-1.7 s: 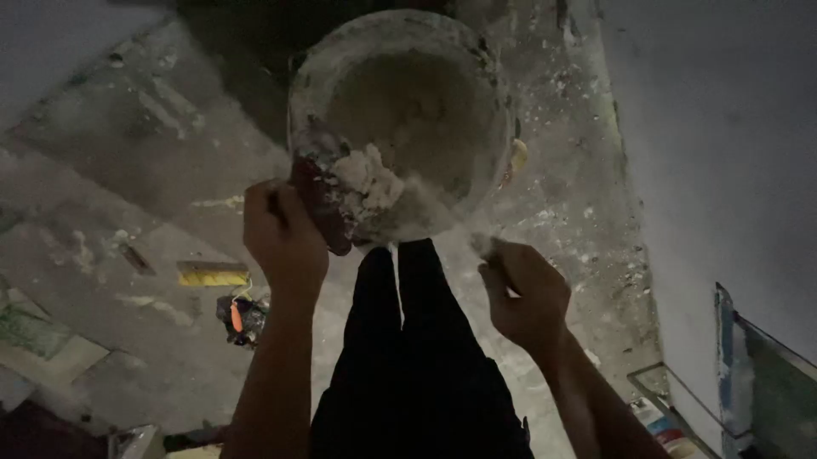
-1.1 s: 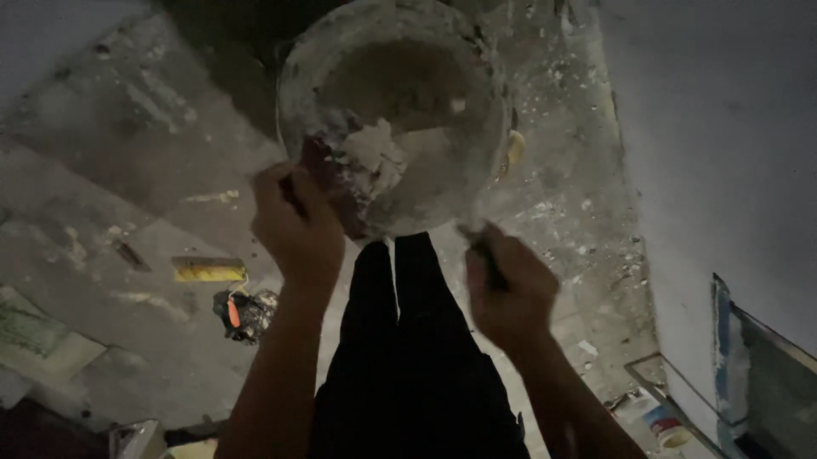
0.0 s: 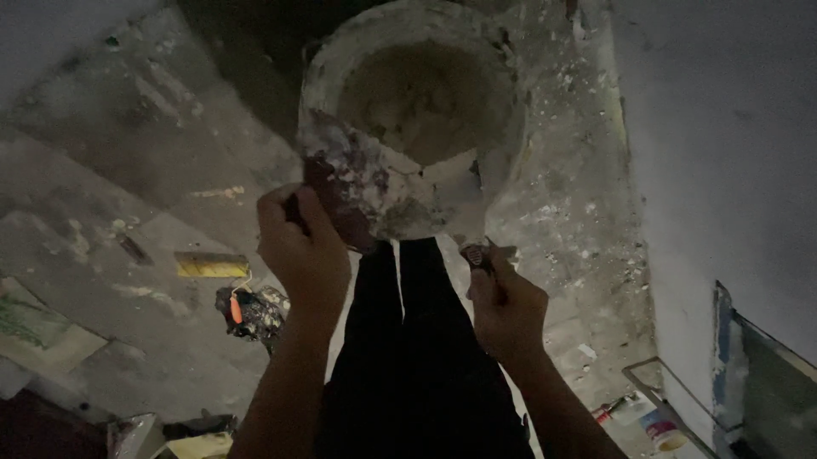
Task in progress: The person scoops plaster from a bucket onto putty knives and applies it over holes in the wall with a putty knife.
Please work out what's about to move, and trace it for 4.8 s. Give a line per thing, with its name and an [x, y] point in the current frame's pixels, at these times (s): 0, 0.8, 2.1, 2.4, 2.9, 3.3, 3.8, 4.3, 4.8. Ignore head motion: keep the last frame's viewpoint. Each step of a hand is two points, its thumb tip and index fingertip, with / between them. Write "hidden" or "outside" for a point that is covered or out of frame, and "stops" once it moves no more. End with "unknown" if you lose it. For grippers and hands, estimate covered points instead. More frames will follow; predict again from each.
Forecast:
dark red plastic scraper: [342, 185] [354, 189] [315, 195] [311, 167] [285, 149] [269, 190] [256, 225] [226, 197] [194, 167]
metal putty knife with dark handle: [468, 229] [418, 229] [417, 182] [386, 140] [352, 74] [383, 97] [442, 125] [469, 134] [508, 86]
left hand: [308, 187]/[299, 187] [339, 209]/[324, 198] [278, 214]/[284, 205] [285, 185]/[318, 176] [284, 179]/[289, 150] [281, 236]/[277, 185] [262, 279]/[253, 226] [253, 265]/[228, 210] [221, 247]/[209, 194]
right hand: [479, 272]/[486, 241] [432, 269]/[416, 250] [450, 219]/[427, 218] [423, 175]/[405, 180] [431, 126]/[404, 113] [447, 139]/[430, 157] [509, 181]/[458, 177] [522, 204]/[505, 158] [541, 178]/[559, 107]

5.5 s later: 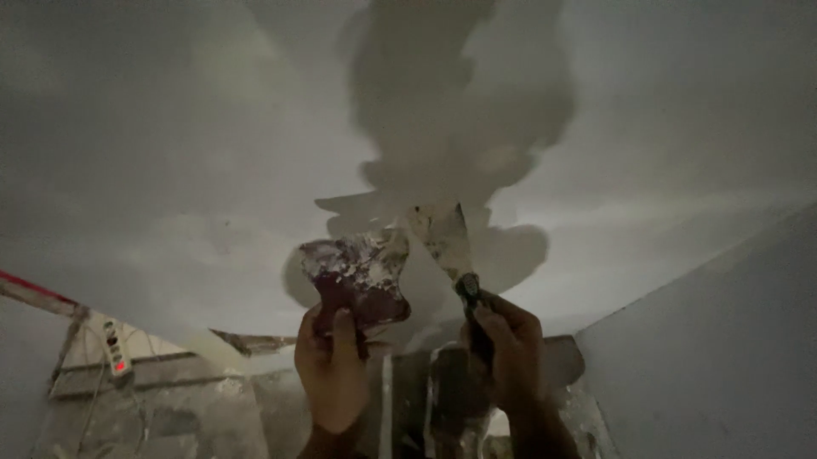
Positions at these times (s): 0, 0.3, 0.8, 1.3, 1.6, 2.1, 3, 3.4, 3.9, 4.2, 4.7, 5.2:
dark red plastic scraper: [359, 283] [364, 272] [377, 239] [393, 249] [388, 246] [374, 238] [392, 270] [398, 266] [393, 268] [393, 265] [394, 262] [393, 255]
metal putty knife with dark handle: [461, 270] [461, 262] [467, 247] [490, 257] [493, 244] [505, 199] [471, 162] [483, 206] [469, 188] [475, 161] [491, 194] [481, 208]
left hand: [342, 309]/[338, 297] [344, 289]/[346, 273] [347, 250]/[360, 237] [363, 261]/[372, 248] [359, 259]/[370, 246] [338, 257]/[343, 243] [349, 259]/[351, 250] [354, 259]/[356, 251] [350, 251]/[351, 243] [351, 254]/[353, 245] [349, 249]/[351, 240] [346, 247]/[348, 238]
right hand: [482, 307]/[465, 299] [475, 302]/[457, 292] [472, 298]/[461, 279] [499, 307]/[486, 285] [499, 301]/[490, 270] [495, 255]/[497, 218] [480, 210]/[480, 188] [479, 223]/[502, 209] [470, 219]/[480, 197] [474, 202]/[486, 175] [480, 220]/[506, 202] [477, 228]/[495, 210]

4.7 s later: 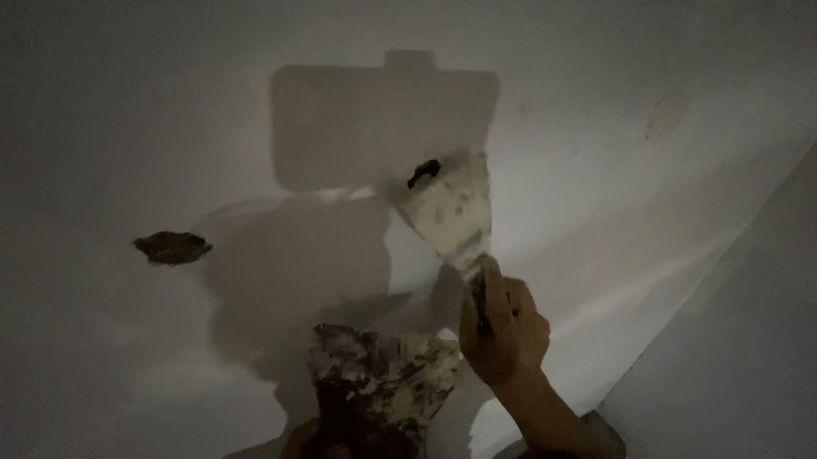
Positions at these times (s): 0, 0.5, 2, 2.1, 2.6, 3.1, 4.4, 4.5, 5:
dark red plastic scraper: [382, 391] [377, 383] [372, 364] [373, 360] [367, 342] [360, 334] [393, 396] [390, 397] [378, 398]
metal putty knife with dark handle: [470, 259] [468, 275] [466, 267] [454, 264] [454, 261] [452, 272] [448, 342] [450, 342] [465, 359]
left hand: [323, 398]/[321, 387] [318, 397]/[315, 386] [308, 371]/[306, 361] [307, 368]/[305, 357] [298, 351]/[296, 341] [294, 348]/[293, 338] [318, 389]/[322, 368] [316, 386]/[324, 374] [303, 389]/[308, 377]
right hand: [468, 293]/[493, 258] [470, 301]/[487, 269] [478, 315]/[496, 276] [486, 323]/[481, 276] [474, 310]/[477, 265] [466, 314]/[474, 277] [477, 356]/[451, 319] [473, 356]/[448, 317] [484, 356]/[464, 329]

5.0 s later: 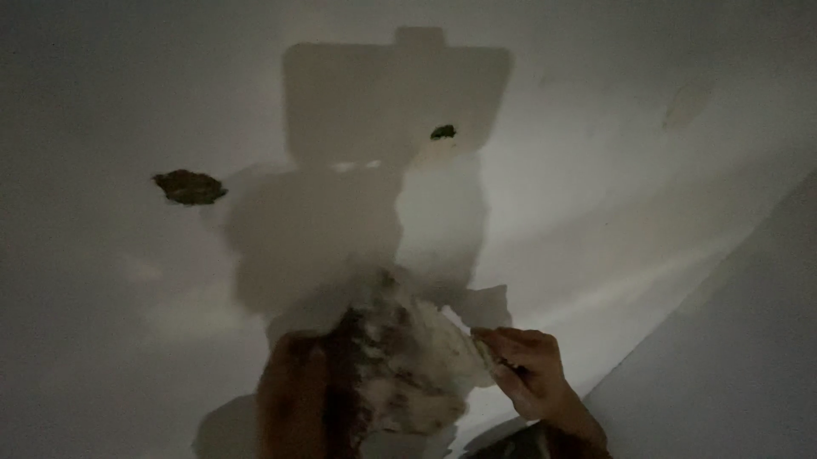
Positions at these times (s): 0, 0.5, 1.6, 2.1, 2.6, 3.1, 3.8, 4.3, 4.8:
dark red plastic scraper: [382, 372] [401, 393] [394, 410] [392, 412] [408, 425] [402, 435] [391, 406] [400, 396] [404, 410]
metal putty knife with dark handle: [472, 357] [482, 325] [485, 408] [537, 374] [499, 412] [498, 418] [533, 425] [510, 458] [479, 434]
left hand: [316, 346]/[322, 337] [348, 349]/[358, 350] [348, 372]/[360, 378] [337, 371]/[349, 369] [359, 375]/[368, 374] [363, 374]/[370, 385] [336, 370]/[346, 369] [345, 386]/[346, 371] [364, 409]/[362, 394]
right hand: [492, 358]/[477, 328] [511, 340]/[495, 302] [512, 414]/[501, 380] [576, 396]/[529, 408] [532, 412]/[519, 410] [526, 407]/[521, 416] [577, 444]/[559, 412] outside outside/[507, 448]

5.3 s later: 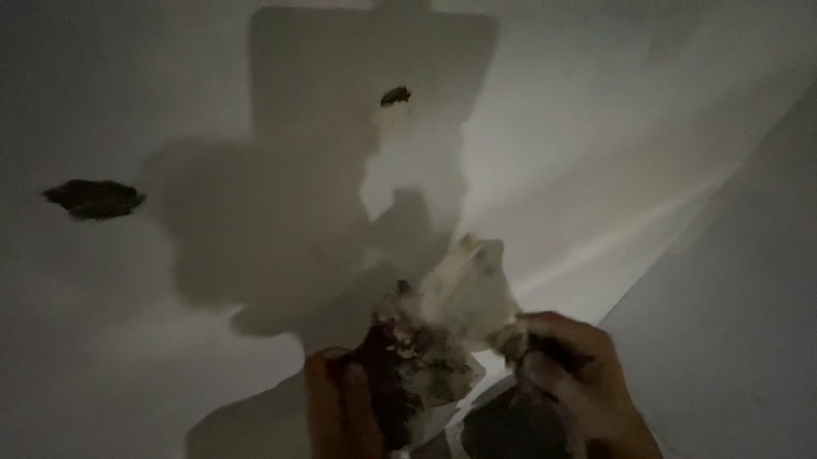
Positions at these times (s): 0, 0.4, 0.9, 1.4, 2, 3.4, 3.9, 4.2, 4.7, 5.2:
dark red plastic scraper: [406, 367] [393, 356] [401, 367] [398, 361] [391, 360] [381, 350] [383, 358] [386, 359] [379, 358] [374, 365]
metal putty knife with dark handle: [495, 328] [513, 204] [484, 187] [480, 180] [471, 190] [512, 186] [537, 182] [548, 231] [506, 232] [506, 211]
left hand: [350, 362]/[352, 360] [326, 353]/[329, 342] [320, 352]/[323, 348] [326, 354]/[324, 344] [321, 354]/[327, 349] [305, 336]/[314, 329] [303, 335]/[314, 327] [303, 337]/[315, 328] [305, 348]/[317, 337] [302, 361]/[313, 348]
right hand: [527, 349]/[515, 318] [510, 246]/[536, 210] [493, 220]/[505, 186] [482, 229]/[497, 192] [465, 235]/[480, 200] [503, 240]/[524, 200] [528, 250]/[547, 203] [533, 278]/[559, 234] [496, 281]/[513, 234] [495, 259]/[510, 218]

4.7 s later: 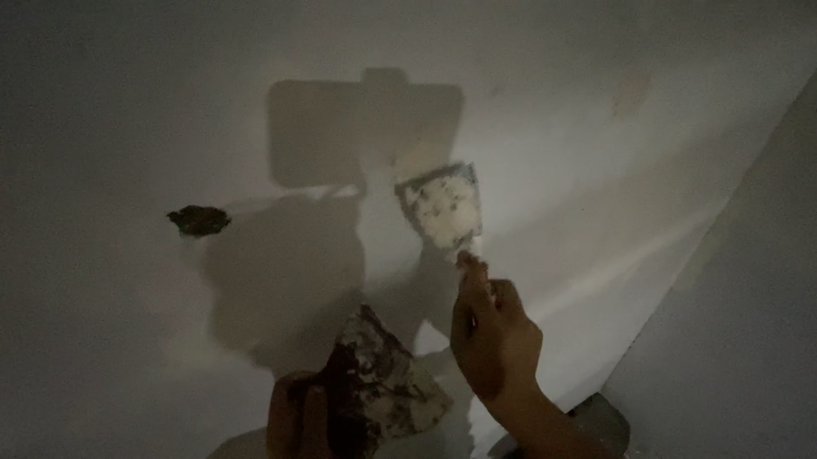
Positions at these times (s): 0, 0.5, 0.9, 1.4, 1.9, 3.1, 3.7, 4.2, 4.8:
dark red plastic scraper: [378, 384] [373, 392] [369, 410] [371, 411] [374, 419] [369, 414] [366, 402] [380, 398] [396, 401]
metal putty knife with dark handle: [461, 247] [457, 230] [444, 314] [441, 351] [448, 364] [484, 391] [454, 434] [437, 413] [452, 346]
left hand: [308, 382]/[319, 372] [307, 394]/[317, 382] [300, 393]/[316, 386] [317, 377]/[332, 384] [328, 386]/[342, 393] [316, 427]/[311, 421] [336, 421]/[326, 415] [355, 420]/[344, 408] [347, 405]/[342, 394]
right hand: [463, 290]/[466, 247] [457, 271]/[459, 234] [460, 339]/[450, 314] [464, 368]/[447, 338] [462, 377]/[448, 354] [515, 401]/[509, 378] [481, 432]/[471, 418] [466, 421]/[450, 398] [483, 371]/[478, 343]

